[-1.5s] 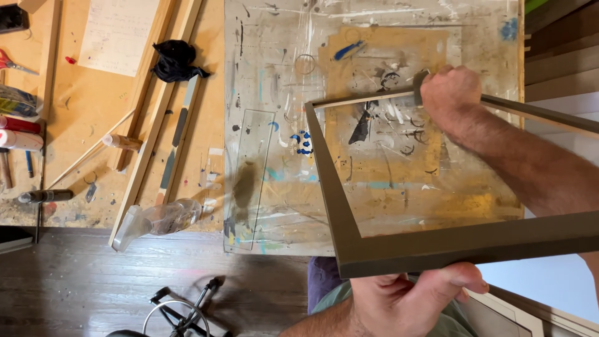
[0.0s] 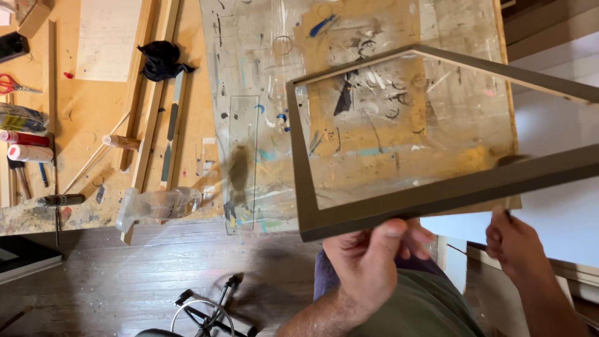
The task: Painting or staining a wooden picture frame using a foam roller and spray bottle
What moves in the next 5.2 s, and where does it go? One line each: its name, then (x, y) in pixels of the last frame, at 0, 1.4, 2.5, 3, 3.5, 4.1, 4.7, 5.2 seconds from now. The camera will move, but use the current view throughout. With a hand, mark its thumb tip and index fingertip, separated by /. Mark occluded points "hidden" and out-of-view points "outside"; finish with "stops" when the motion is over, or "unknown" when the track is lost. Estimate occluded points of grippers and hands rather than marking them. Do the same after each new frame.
dark brown wooden picture frame: (435, 140) (413, 161) (407, 134) (400, 121) (387, 120) (374, 120) (363, 118) (355, 115)
small foam paint roller with black handle: (510, 173) (593, 193) (473, 207) (386, 109) (322, 104) (311, 117) (315, 114) (323, 110)
left hand: (395, 218)/(414, 239) (259, 143)/(273, 147) (358, 164)/(367, 189) (363, 164)/(376, 190) (366, 169)/(378, 181) (368, 163)/(376, 174) (366, 158)/(371, 182) (363, 151)/(367, 179)
right hand: (494, 208)/(503, 234) (528, 246)/(509, 265) (472, 236)/(455, 234) (418, 104)/(424, 114) (364, 116)/(357, 112) (352, 117)/(337, 115) (351, 114)/(344, 116) (361, 115)/(356, 113)

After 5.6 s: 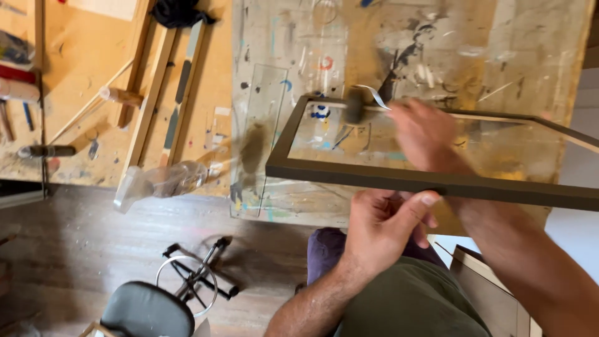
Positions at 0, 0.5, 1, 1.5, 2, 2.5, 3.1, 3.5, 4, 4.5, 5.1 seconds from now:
dark brown wooden picture frame: (449, 150) (490, 157) (508, 163) (514, 161) (509, 159) (516, 163) (498, 182) (449, 185) (485, 205) (546, 232) (544, 319)
small foam paint roller with black handle: (357, 105) (509, 136) (519, 110) (540, 117) (535, 110) (512, 112) (436, 177) outside outside outside outside
left hand: (431, 198)/(430, 210) (428, 202)/(427, 235) (420, 201)/(426, 236) (420, 194)/(426, 224) (415, 195)/(418, 222) (421, 200)/(429, 229) (423, 216)/(429, 245) (400, 254)/(410, 280) (378, 264)/(384, 281) (333, 144)/(340, 155) outside
right hand: (402, 119)/(392, 117) (458, 169)/(459, 169) (483, 115)/(465, 114) (501, 118)/(487, 117) (474, 121)/(456, 120) (486, 117)/(467, 119) (428, 211)/(420, 218) (584, 215)/(580, 225) outside outside outside

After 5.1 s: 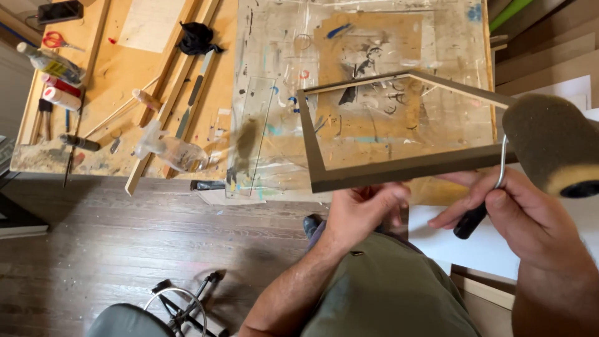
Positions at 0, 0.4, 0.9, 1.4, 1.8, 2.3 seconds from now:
dark brown wooden picture frame: (426, 129) (427, 127) (422, 101) (411, 76) (400, 64) (385, 66)
small foam paint roller with black handle: (548, 150) (518, 201) (404, 116) (362, 77) (324, 76) (319, 77)
left hand: (404, 190)/(407, 197) (397, 180)/(399, 196) (403, 172)/(401, 190) (407, 149)/(409, 155) (408, 128)/(410, 127) (410, 125)/(413, 123)
right hand: (491, 200)/(466, 209) (516, 228)/(500, 239) (427, 136)/(434, 149) (392, 95)/(390, 95) (352, 93)/(362, 93) (339, 92)/(353, 96)

